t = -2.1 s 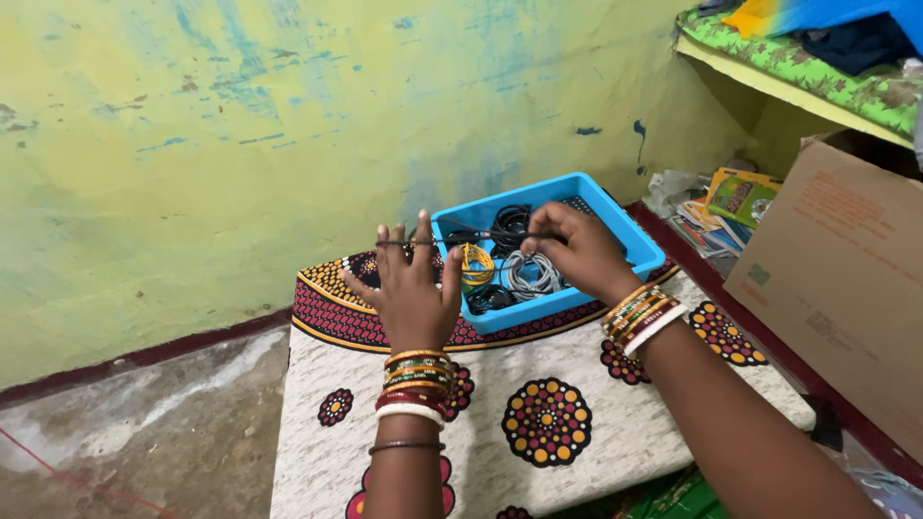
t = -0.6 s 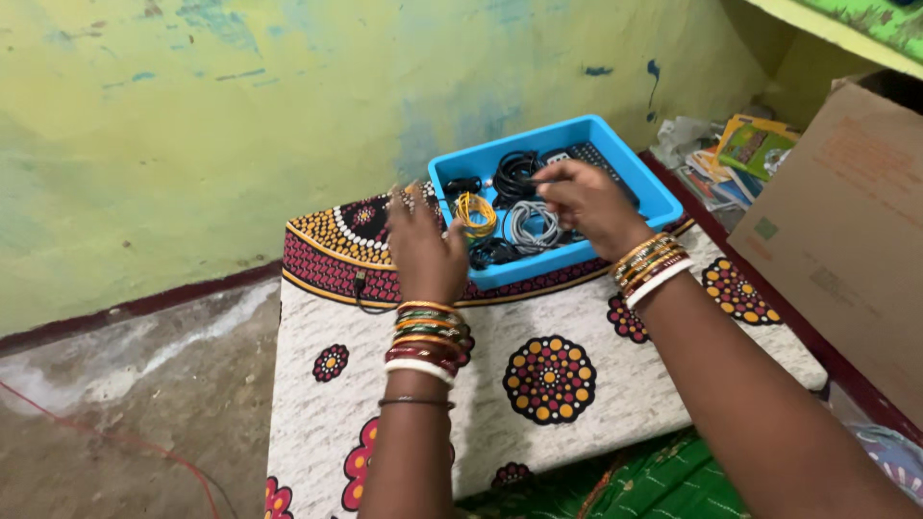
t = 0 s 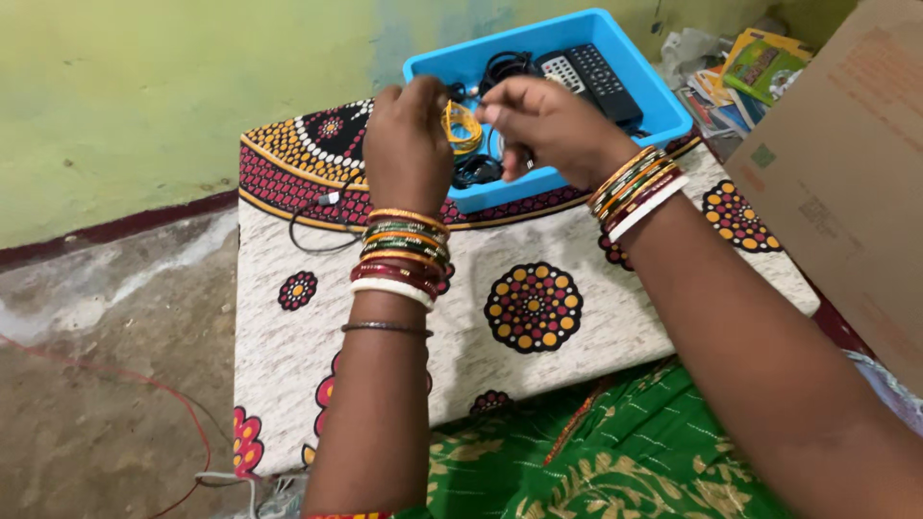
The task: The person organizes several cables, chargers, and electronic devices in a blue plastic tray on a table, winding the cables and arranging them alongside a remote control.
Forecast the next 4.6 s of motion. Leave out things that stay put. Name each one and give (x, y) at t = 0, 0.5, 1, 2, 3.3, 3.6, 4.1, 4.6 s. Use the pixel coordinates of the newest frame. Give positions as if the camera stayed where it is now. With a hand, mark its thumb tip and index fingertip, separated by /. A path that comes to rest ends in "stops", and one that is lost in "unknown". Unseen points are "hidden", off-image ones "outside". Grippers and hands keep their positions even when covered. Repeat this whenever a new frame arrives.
thin black USB cable: (454, 105) (372, 195) (345, 187) (500, 166) (479, 157) (511, 136) (491, 170) (478, 163)
left hand: (437, 91)/(437, 92) (442, 147)/(435, 123) (459, 156)/(426, 181) (510, 162)/(480, 167) (459, 170)/(446, 177) (437, 175)/(425, 184) (451, 187)/(458, 187) (436, 190)/(426, 196)
right hand: (490, 113)/(482, 118) (461, 158)/(457, 159) (471, 154)/(490, 165) (521, 147)/(531, 165) (544, 119)/(547, 120) (613, 87)/(612, 93) (541, 153)/(540, 94) (525, 135)/(514, 134)

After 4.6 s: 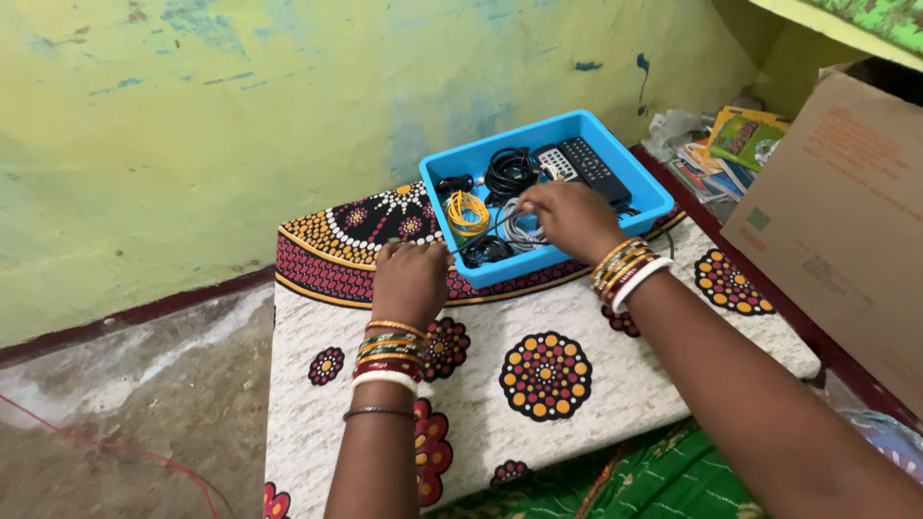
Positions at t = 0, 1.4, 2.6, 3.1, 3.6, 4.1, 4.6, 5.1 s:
thin black USB cable: (487, 231) (644, 245) (452, 260) (460, 243) (475, 237) (473, 239) (484, 234) (458, 231)
left hand: (450, 257)/(440, 262) (457, 245)/(460, 243) (310, 249)/(317, 259) (429, 233)/(429, 216) (449, 227)/(426, 248) (450, 224)/(447, 195) (461, 231)/(420, 258) (398, 244)/(367, 248)
right hand: (529, 205)/(519, 204) (490, 226)/(482, 219) (535, 241)/(542, 254) (480, 255)/(488, 263) (508, 234)/(506, 246) (497, 237)/(506, 246) (510, 228)/(526, 247) (539, 221)/(554, 229)

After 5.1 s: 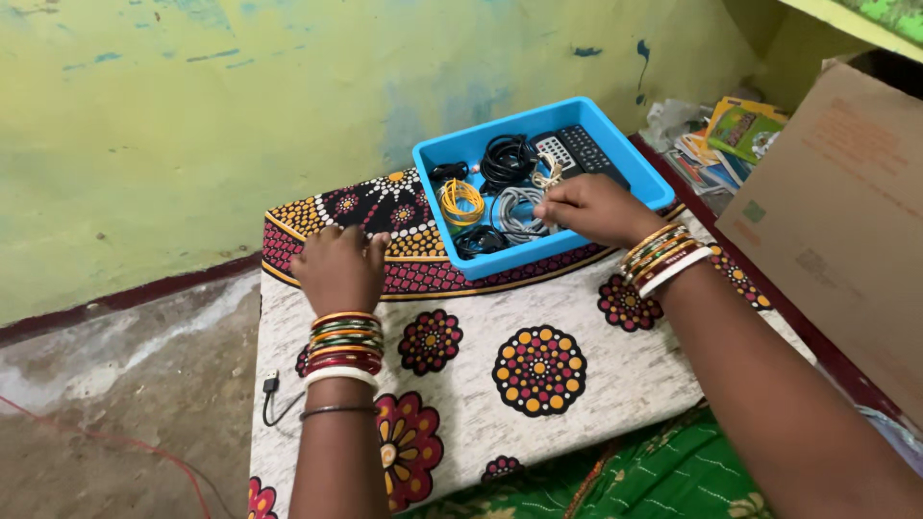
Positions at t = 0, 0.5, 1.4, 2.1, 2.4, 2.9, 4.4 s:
thin black USB cable: (454, 226) (388, 247) (380, 267) (496, 241) (483, 257) (494, 252) (497, 274)
left hand: (392, 238)/(361, 241) (478, 241)/(474, 236) (459, 202)/(446, 218) (491, 230)/(502, 247) (484, 220)/(486, 201) (503, 262)/(514, 239) (508, 252)/(514, 269)
right hand: (538, 217)/(554, 226) (493, 236)/(497, 242) (520, 200)/(514, 226) (612, 168)/(598, 182) (526, 238)/(522, 241) (520, 268)/(524, 247) (519, 263)/(503, 259)

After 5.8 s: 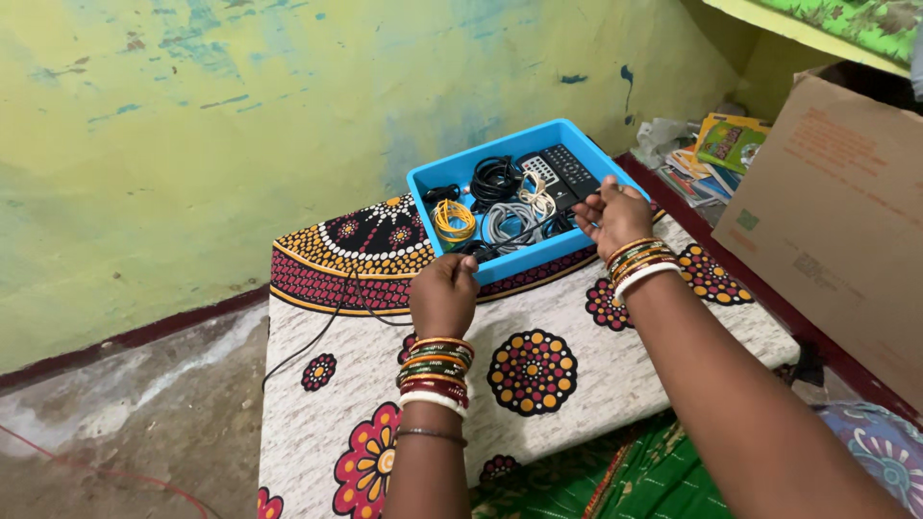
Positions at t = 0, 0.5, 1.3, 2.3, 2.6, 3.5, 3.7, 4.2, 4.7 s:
thin black USB cable: (483, 252) (472, 257) (451, 274) (480, 266) (482, 259) (514, 284) (500, 242) (520, 250) (507, 245)
left hand: (470, 260)/(473, 268) (460, 252)/(455, 261) (438, 281)/(435, 285) (471, 278)/(470, 281) (435, 281)/(441, 284) (495, 234)/(472, 254) (486, 244)/(468, 256) (415, 280)/(408, 289) (404, 284)/(410, 283)
right hand: (609, 178)/(602, 189) (527, 208)/(517, 221) (544, 225)/(558, 227) (558, 223)/(547, 217) (602, 199)/(598, 201) (504, 234)/(492, 247) (513, 234)/(510, 237) (623, 203)/(619, 214) (601, 204)/(603, 209)

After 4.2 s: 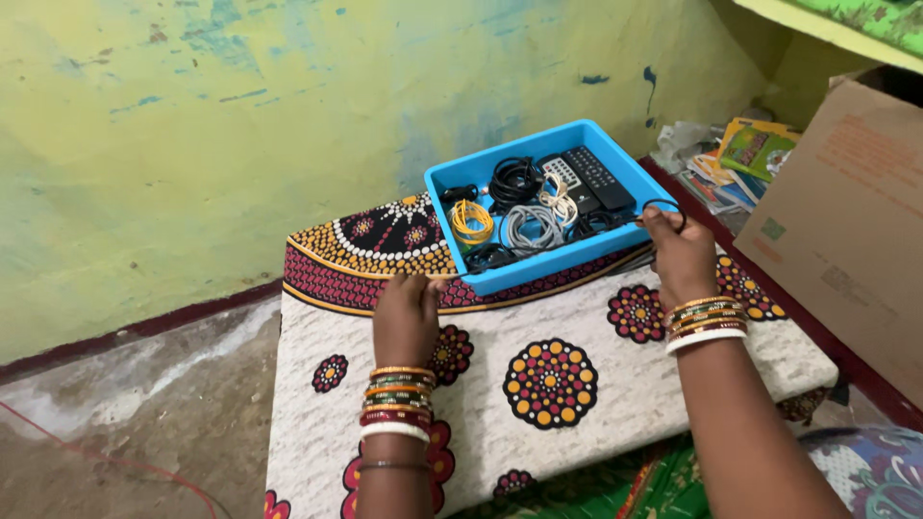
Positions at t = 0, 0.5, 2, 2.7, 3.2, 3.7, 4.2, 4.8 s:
thin black USB cable: (541, 257) (528, 251) (526, 270) (521, 286) (529, 271) (501, 260) (517, 261) (490, 263)
left hand: (432, 283)/(425, 292) (421, 286)/(427, 285) (416, 314)/(423, 308) (408, 307)/(416, 299) (484, 309)/(502, 285) (464, 274)/(464, 270) (451, 295)/(414, 263) (520, 275)/(474, 237)
right hand: (650, 211)/(645, 223) (627, 211)/(628, 217) (611, 223)/(614, 220) (611, 249)/(615, 249) (542, 247)/(545, 246) (523, 260)/(518, 236) (572, 240)/(576, 215) (547, 231)/(550, 206)

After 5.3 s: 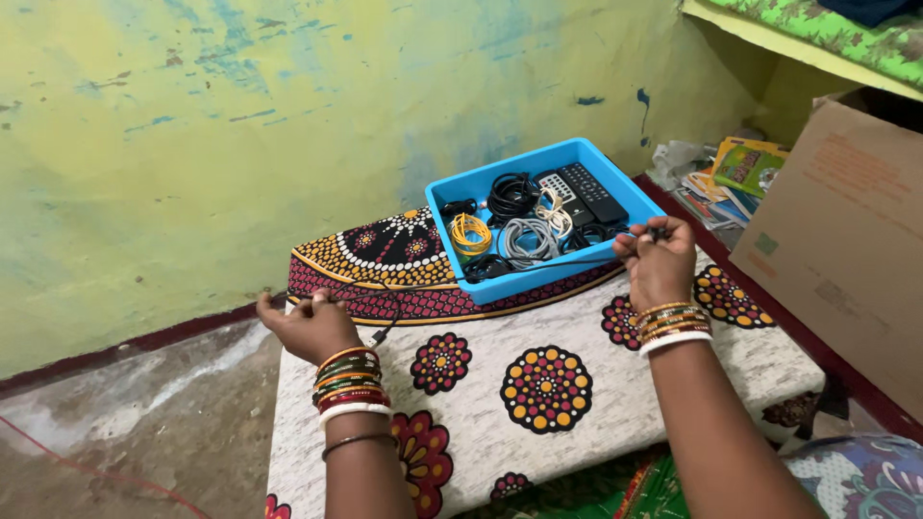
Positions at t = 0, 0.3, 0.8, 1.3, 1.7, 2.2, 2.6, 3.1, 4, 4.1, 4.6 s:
thin black USB cable: (447, 284) (453, 289) (520, 283) (488, 296) (501, 305) (487, 287) (516, 303) (517, 294) (510, 281) stops
left hand: (322, 289)/(269, 288) (334, 302)/(283, 301) (485, 293)/(488, 260) (548, 290)/(545, 280) (496, 281)/(512, 294) (493, 293)/(491, 271) (515, 292)/(523, 318) (501, 281)/(511, 285) (501, 279)/(506, 275) (500, 278)/(507, 280) (497, 272)/(505, 285)
right hand: (640, 234)/(655, 221) (645, 233)/(656, 221) (536, 245)/(538, 223) (559, 238)/(556, 207) (555, 240)/(554, 238) (509, 289)/(506, 282) (526, 277)/(519, 283) (528, 285)/(519, 274) (530, 271)/(520, 266) (530, 271)/(520, 266) (517, 289)/(519, 269)

